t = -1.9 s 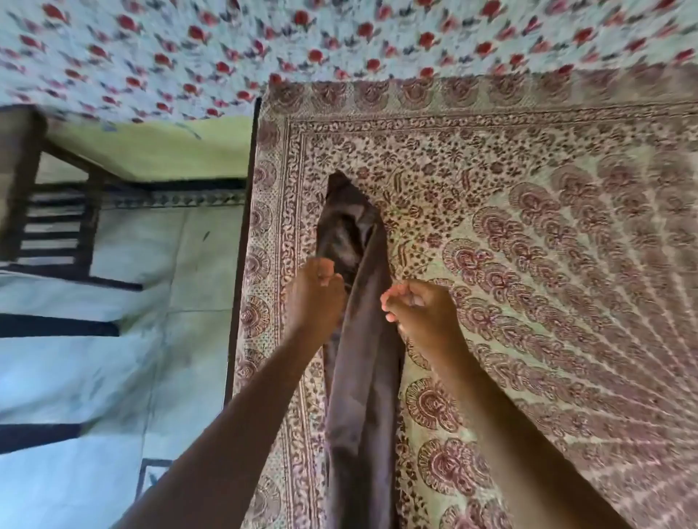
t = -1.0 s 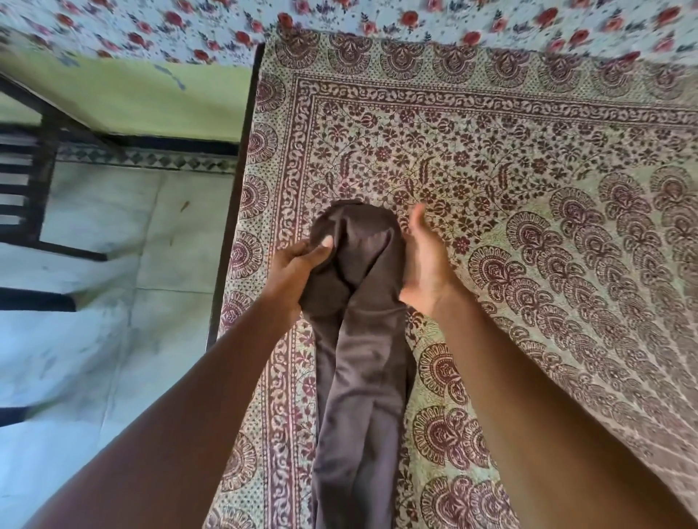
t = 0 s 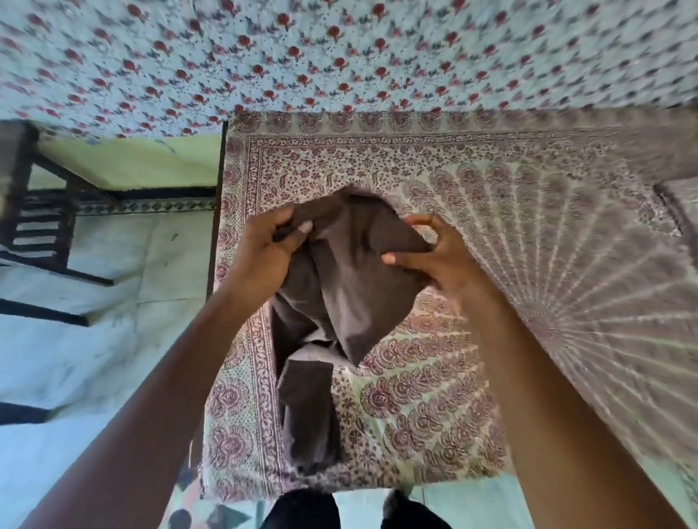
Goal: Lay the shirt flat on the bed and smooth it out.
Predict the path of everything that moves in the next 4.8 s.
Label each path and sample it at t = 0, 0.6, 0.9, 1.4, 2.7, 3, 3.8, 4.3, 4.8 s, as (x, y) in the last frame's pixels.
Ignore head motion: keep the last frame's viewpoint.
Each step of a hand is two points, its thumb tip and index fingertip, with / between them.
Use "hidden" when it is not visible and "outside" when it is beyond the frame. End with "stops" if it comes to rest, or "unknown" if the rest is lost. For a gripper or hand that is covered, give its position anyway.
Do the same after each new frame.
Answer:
dark brown long-sleeved shirt: (333, 294) (600, 427) (671, 449) outside outside outside outside outside (548, 289)
left hand: (305, 229)/(316, 226) (488, 175)/(418, 224) (411, 154)/(393, 161) (437, 162)/(433, 157) outside outside outside (501, 207)/(498, 201) (433, 211)/(440, 204)
right hand: (383, 270)/(396, 231) (626, 349)/(636, 334) outside outside outside outside outside outside (605, 198)/(597, 194)

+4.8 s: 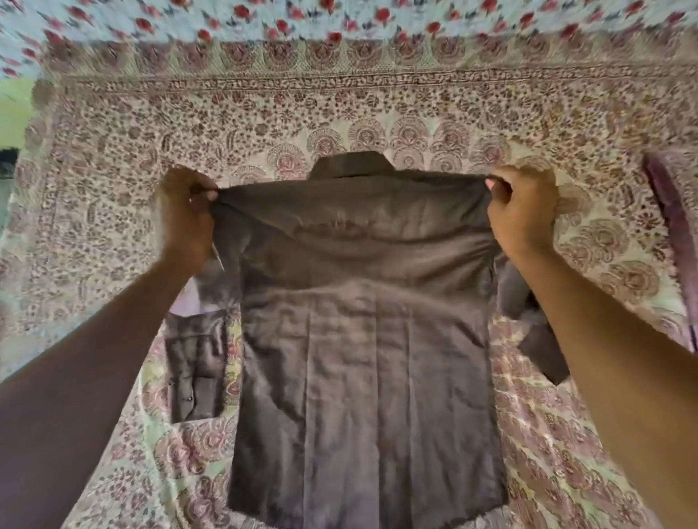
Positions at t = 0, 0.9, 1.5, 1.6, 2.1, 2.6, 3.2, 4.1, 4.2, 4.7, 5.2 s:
dark brown long-sleeved shirt: (365, 338) (364, 278) (363, 271) (370, 271) (369, 264) (374, 265) (370, 270) (372, 299) (371, 297) (374, 301) (371, 325)
left hand: (202, 201)/(212, 190) (286, 173)/(296, 168) (357, 206)/(350, 179) (378, 242)/(369, 191) (370, 256)/(365, 185) (369, 258)/(366, 186) (367, 259)/(367, 187) (356, 288)/(349, 260) (355, 287)/(349, 259) (351, 288)/(349, 260) (369, 322)/(360, 296)
right hand: (502, 182)/(496, 175) (453, 162)/(454, 163) (386, 207)/(397, 180) (392, 209)/(400, 180) (391, 207)/(408, 180) (432, 188)/(459, 169) (383, 243)/(397, 215) (427, 265)/(462, 251) (391, 275)/(416, 252) (429, 279)/(459, 262) (423, 313)/(451, 293)

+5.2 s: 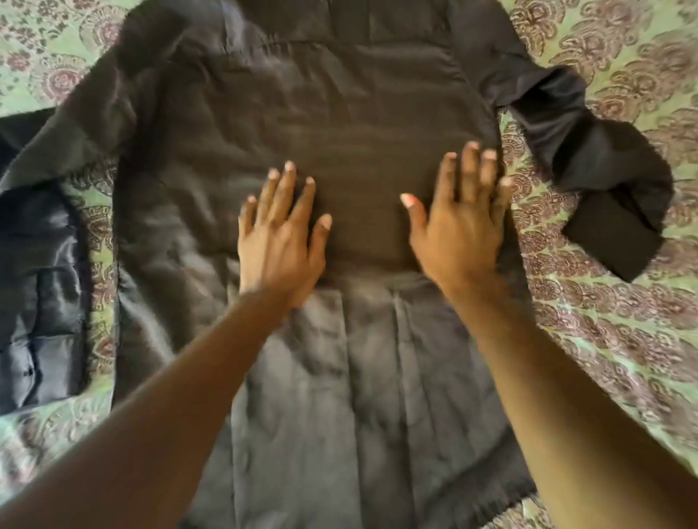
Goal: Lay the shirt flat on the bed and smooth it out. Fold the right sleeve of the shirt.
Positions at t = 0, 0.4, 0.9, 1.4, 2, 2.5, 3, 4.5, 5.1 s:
dark brown long-sleeved shirt: (327, 229) (319, 248) (311, 257) (310, 272) (296, 287) (306, 265) (317, 264) (330, 250) (439, 188)
left hand: (322, 220)/(306, 184) (373, 431)/(345, 364) (377, 434)/(346, 363) (242, 514)/(169, 481) (120, 423)/(78, 386) (241, 490)/(187, 431) (398, 467)/(374, 386) (542, 280)/(527, 239) (697, 153)/(649, 160)
right hand: (409, 195)/(450, 160) (462, 295)/(505, 255) (483, 408)/(548, 364) (399, 412)/(448, 353) outside/(180, 475) (420, 415)/(460, 358) (441, 388)/(465, 333) (635, 221)/(693, 218) (688, 270)/outside

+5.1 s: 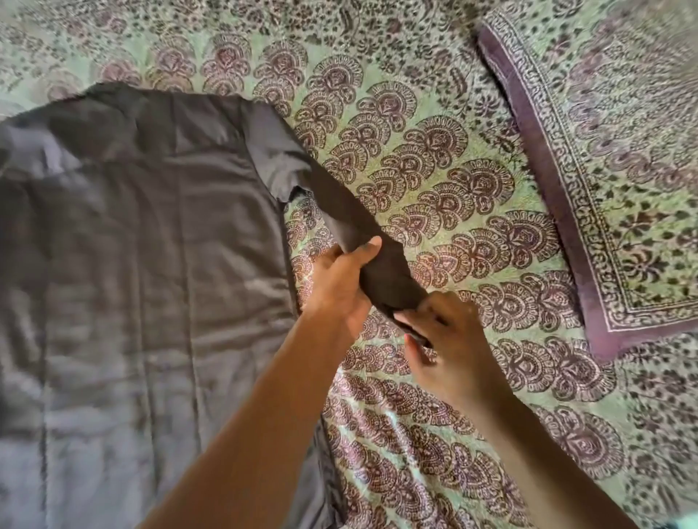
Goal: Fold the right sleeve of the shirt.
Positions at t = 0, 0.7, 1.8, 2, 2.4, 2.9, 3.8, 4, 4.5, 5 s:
dark brown long-sleeved shirt: (136, 316) (158, 277) (353, 168) (320, 179) (301, 174) (245, 196) (137, 246) (136, 246) (137, 253) (149, 243)
left hand: (385, 248)/(377, 245) (404, 198)/(402, 189) (481, 155)/(450, 128) (481, 163)/(451, 135) (447, 143)/(427, 111) (376, 129)/(364, 108) (224, 118)/(212, 90) (225, 118)/(213, 89) (226, 116)/(214, 88) (347, 180)/(339, 136)
right hand: (403, 339)/(399, 312) (488, 228)/(492, 225) (627, 82)/(617, 66) (563, 146)/(561, 127) (634, 112)/(625, 84) (427, 161)/(422, 132) (290, 144)/(316, 107) (266, 112)/(284, 82) (340, 121)/(370, 98) (371, 146)/(384, 112)

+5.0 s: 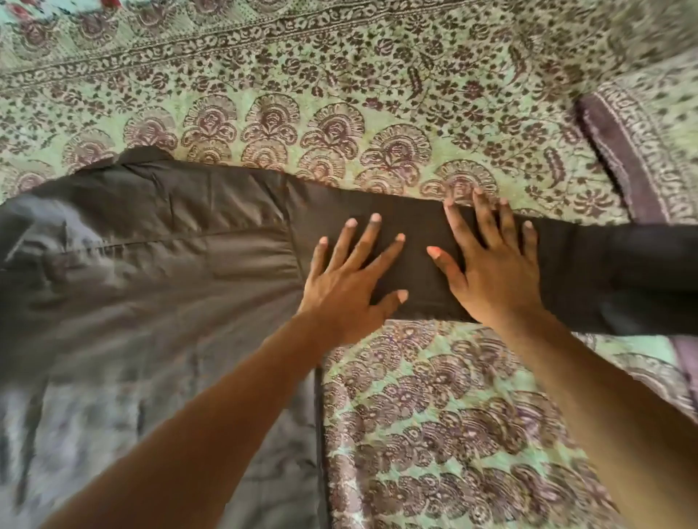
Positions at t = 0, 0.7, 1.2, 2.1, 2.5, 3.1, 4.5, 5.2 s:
dark brown long-sleeved shirt: (153, 371) (272, 347) (185, 417) (112, 437) (102, 449) (90, 524) outside outside
left hand: (403, 292)/(398, 232) (505, 314)/(480, 242) (346, 396)/(311, 346) outside/(211, 458) outside/(193, 474) outside outside outside
right hand: (437, 247)/(456, 202) (610, 286)/(627, 226) (449, 309)/(448, 252) (206, 342)/(207, 271) (236, 436)/(230, 370) outside/(245, 522) outside outside

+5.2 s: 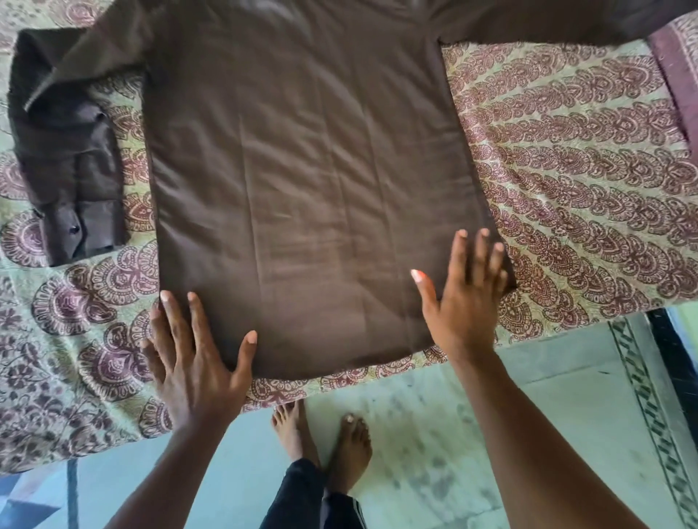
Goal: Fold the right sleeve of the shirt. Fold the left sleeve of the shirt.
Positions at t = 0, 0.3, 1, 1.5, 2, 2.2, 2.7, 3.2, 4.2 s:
dark brown long-sleeved shirt: (311, 147) (307, 149) (281, 150) (260, 120) (294, 118) (290, 102) (286, 83) (273, 70) (279, 89)
left hand: (248, 334)/(187, 299) (230, 354)/(157, 330) (180, 289)/(161, 246) (134, 224)/(145, 194) (140, 155)/(154, 131) (165, 110)/(157, 80) (167, 120)/(156, 87) (168, 126)/(158, 90) (165, 116)/(156, 87)
right hand: (418, 272)/(465, 237) (414, 286)/(482, 274) (215, 307)/(209, 271) (188, 321)/(173, 283) (183, 219)/(180, 176) (178, 156)/(181, 139) (168, 33)/(167, 18) outside (169, 47)/(180, 30)

